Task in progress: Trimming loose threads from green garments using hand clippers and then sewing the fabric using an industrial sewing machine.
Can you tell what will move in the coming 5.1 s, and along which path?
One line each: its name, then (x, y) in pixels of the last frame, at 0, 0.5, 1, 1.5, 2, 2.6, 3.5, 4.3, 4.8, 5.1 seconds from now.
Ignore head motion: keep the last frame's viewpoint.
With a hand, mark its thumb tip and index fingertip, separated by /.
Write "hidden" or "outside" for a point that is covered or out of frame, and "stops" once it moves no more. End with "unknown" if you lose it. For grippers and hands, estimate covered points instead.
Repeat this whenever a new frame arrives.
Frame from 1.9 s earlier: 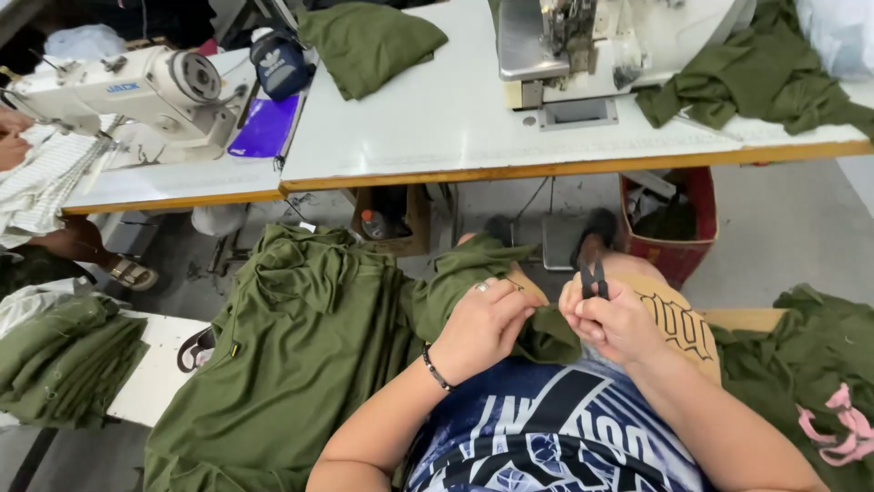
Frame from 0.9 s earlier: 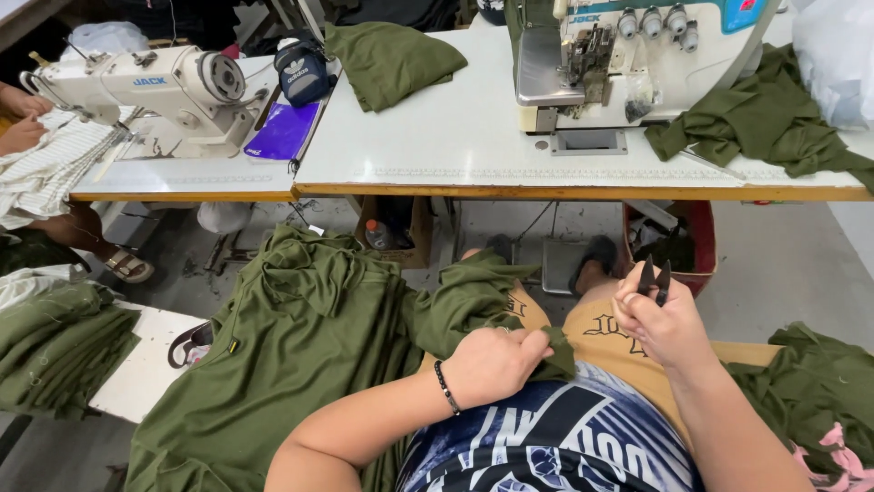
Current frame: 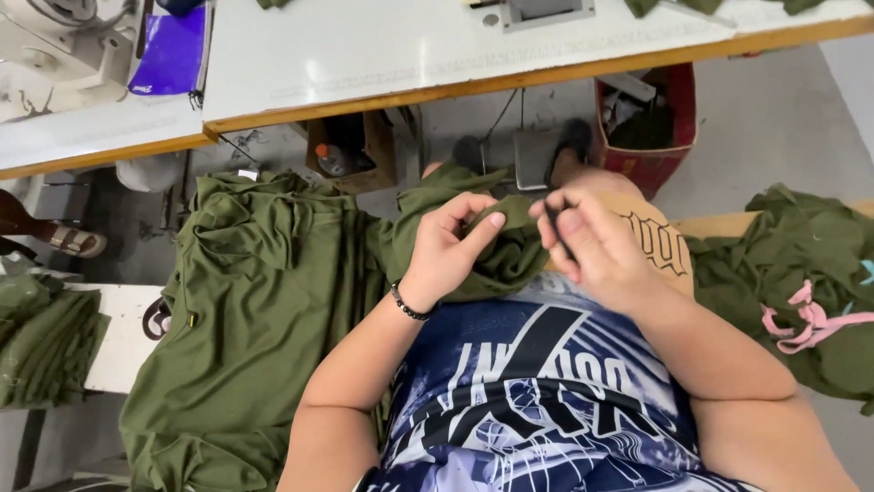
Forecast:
olive green garment: (464, 235) (464, 234) (463, 235) (461, 236) (447, 226) (438, 227) (444, 227) (464, 232) (459, 232) (455, 229)
left hand: (502, 215)/(503, 209) (505, 221)/(509, 212) (507, 224)/(512, 213) (513, 228)/(516, 220) (519, 222)/(522, 215) (521, 223)/(520, 218) (511, 220)/(521, 223) (501, 220)/(514, 223) (502, 218)/(511, 224) (513, 229)/(521, 208)
right hand: (569, 213)/(542, 205) (534, 229)/(516, 215) (532, 227)/(518, 217) (536, 224)/(526, 224) (536, 212)/(532, 230) (525, 215)/(530, 212) (536, 217)/(542, 218) (529, 232)/(528, 222) (524, 221)/(525, 223) (540, 239)/(537, 240)

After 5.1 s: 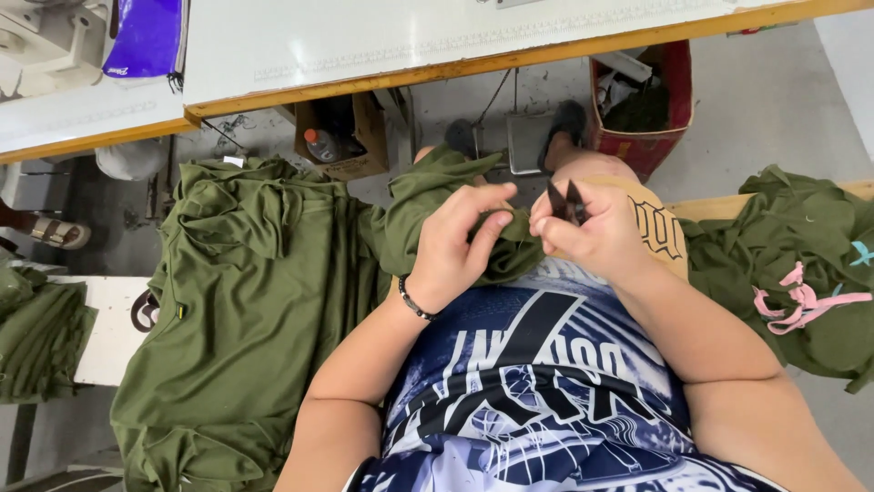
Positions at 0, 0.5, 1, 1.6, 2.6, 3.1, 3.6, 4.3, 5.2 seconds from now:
black thread clippers: (568, 206) (534, 229) (539, 210) (661, 144) hidden (556, 184) (570, 181) (541, 221) (534, 241)
olive green garment: (448, 212) (425, 212) (425, 212) (432, 214) (463, 227) (466, 220) (461, 219) (454, 214) (444, 212)
left hand: (507, 211)/(515, 189) (493, 241)/(504, 237) (511, 246)/(504, 250) (491, 247)/(482, 235) (482, 209)/(483, 200) (493, 221)/(496, 197) (498, 230)/(496, 205) (493, 211)/(501, 200) (508, 215)/(509, 213)
right hand: (535, 221)/(532, 221) (506, 234)/(512, 238) (514, 221)/(516, 224) (610, 162)/(597, 166) (791, 60)/(776, 80) (513, 210)/(510, 179) (524, 200)/(524, 171) (525, 217)/(509, 209) (529, 205)/(529, 232)

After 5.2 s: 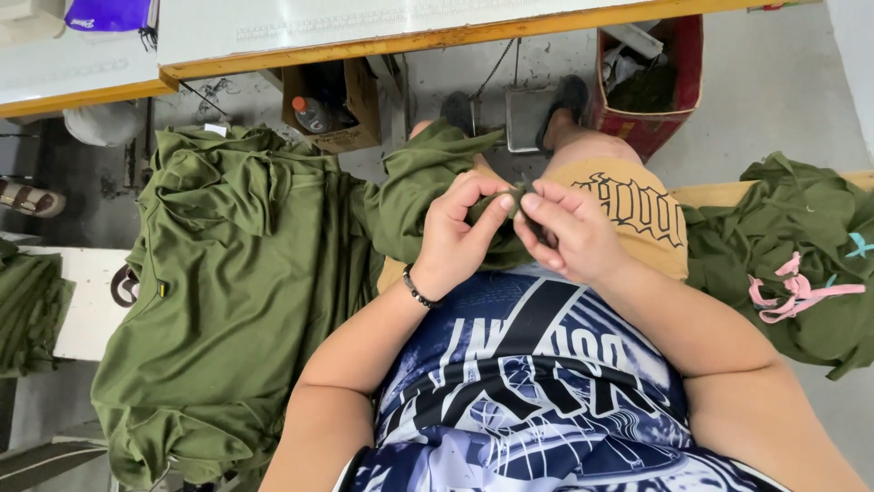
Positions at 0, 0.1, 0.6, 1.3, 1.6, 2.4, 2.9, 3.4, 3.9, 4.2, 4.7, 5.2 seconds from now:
black thread clippers: (538, 225) (580, 178) (548, 204) (532, 218) (579, 166) (607, 150) (607, 148) (603, 148) (611, 145) (612, 143) (613, 141) (636, 135)
olive green garment: (444, 191) (446, 186) (449, 184) (427, 188) (425, 192) (429, 194) (433, 194) stops
left hand: (512, 197)/(513, 195) (512, 195)/(514, 197) (517, 202)/(509, 202) (484, 222)/(489, 224) (514, 229)/(525, 206) (500, 248)/(483, 247) (488, 251)/(478, 249) (485, 260)/(477, 258) (480, 264)/(474, 260) (481, 267)/(468, 267) (475, 273)/(460, 275) (463, 269)/(457, 268)
right hand: (534, 187)/(533, 216) (547, 170)/(552, 216) (517, 204)/(525, 185) (501, 214)/(502, 222) (541, 179)/(536, 181) (565, 175)/(563, 167) (563, 175)/(561, 170) (563, 173)/(559, 169) (571, 170)/(568, 163) (573, 167)/(570, 162) (576, 165)/(572, 160) (592, 158)/(588, 154)

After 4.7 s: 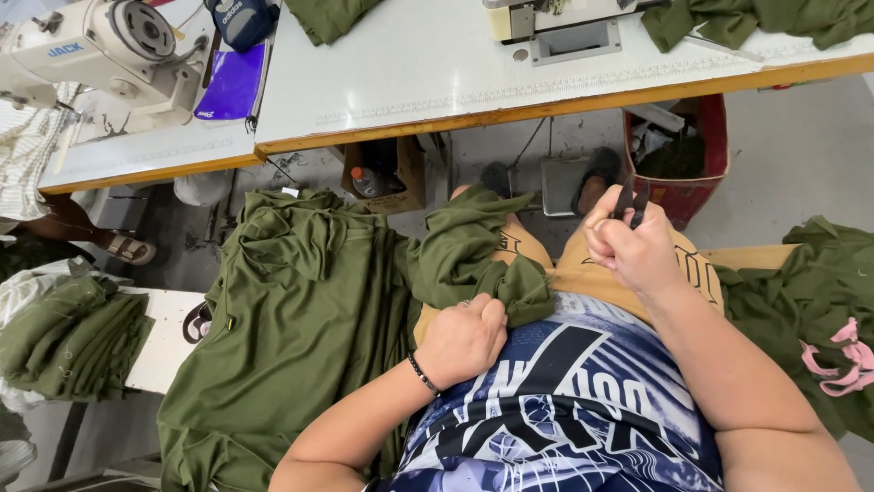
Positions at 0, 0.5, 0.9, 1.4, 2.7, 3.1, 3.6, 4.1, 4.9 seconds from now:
black thread clippers: (630, 205) (650, 200) (715, 166) (554, 245) (549, 273) (552, 274) (562, 239) (559, 267) (542, 278)
left hand: (505, 322)/(491, 324) (493, 317)/(487, 316) (484, 305)/(477, 303) (506, 268)/(499, 264) (505, 255)/(508, 248) (505, 257)/(510, 255) (524, 273)/(527, 270) (524, 275)/(522, 269) (504, 281)/(515, 293)
right hand: (597, 225)/(592, 221) (611, 220)/(607, 216) (668, 200)/(669, 198) (520, 274)/(517, 250) (535, 267)/(521, 260) (532, 265)/(522, 266) (555, 242)/(544, 266) (541, 276)/(534, 271) (521, 280)/(522, 286)

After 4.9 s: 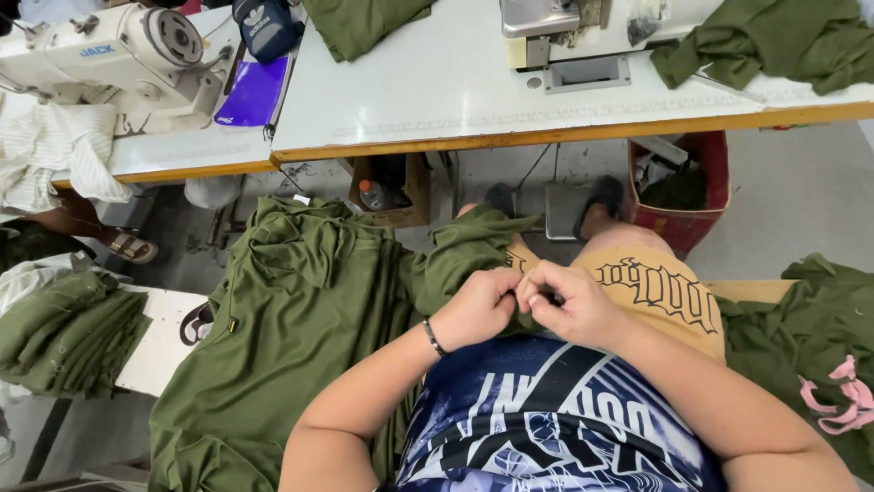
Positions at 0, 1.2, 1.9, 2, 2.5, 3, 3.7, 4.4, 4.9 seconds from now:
black thread clippers: (549, 294) (594, 264) (543, 283) (551, 285) (667, 228) (576, 279) (561, 281) (574, 276) (576, 255)
olive green garment: (467, 260) (475, 265) (471, 260) (472, 260) (484, 275) (489, 279) (485, 269) (493, 269) (496, 273)
left hand: (510, 295)/(521, 307) (529, 318)/(513, 316) (535, 316)/(516, 283) (528, 316)/(508, 282) (506, 300)/(502, 289) (518, 290)/(514, 280) (491, 272)/(488, 251) (510, 287)/(507, 262) (512, 275)/(514, 280)
right hand: (528, 294)/(528, 301) (563, 275)/(559, 272) (515, 307)/(528, 302) (523, 305)/(529, 300) (657, 213)/(647, 246) (540, 304)/(543, 283) (523, 284)/(552, 287) (538, 277)/(562, 283) (545, 273)/(554, 259)

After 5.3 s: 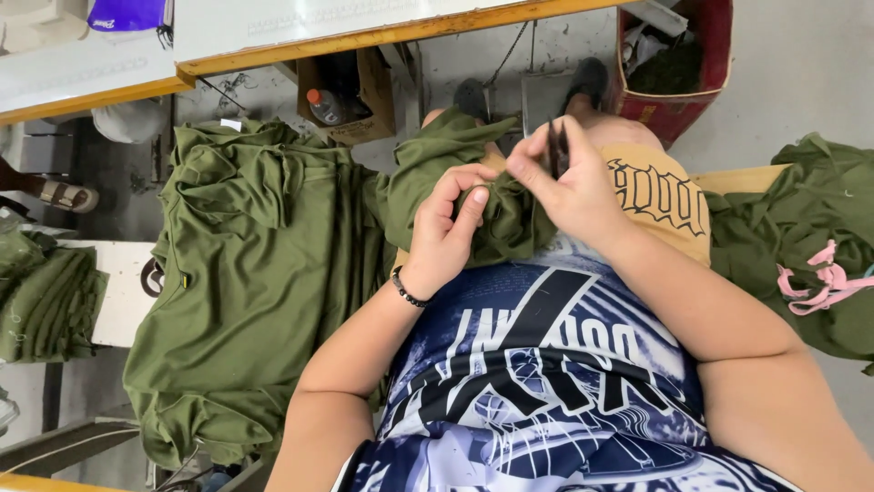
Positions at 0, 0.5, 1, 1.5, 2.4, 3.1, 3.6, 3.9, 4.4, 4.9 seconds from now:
black thread clippers: (557, 150) (533, 211) (533, 214) (545, 209) (543, 209) (539, 199) (542, 176) (539, 219) stops
left hand: (481, 189)/(489, 197) (479, 188)/(487, 196) (487, 199)/(488, 201) (496, 207)/(490, 204) (498, 204)/(494, 200) (482, 201)/(487, 205) (481, 198)/(492, 194) (485, 197)/(494, 196) (485, 201)/(494, 203) (484, 206)/(494, 206)
right hand: (522, 157)/(539, 148) (518, 204)/(507, 184) (518, 207)/(506, 193) (516, 205)/(504, 203) (519, 200)/(501, 198) (505, 204)/(514, 204) (518, 178)/(514, 175) (523, 213)/(510, 194) stops

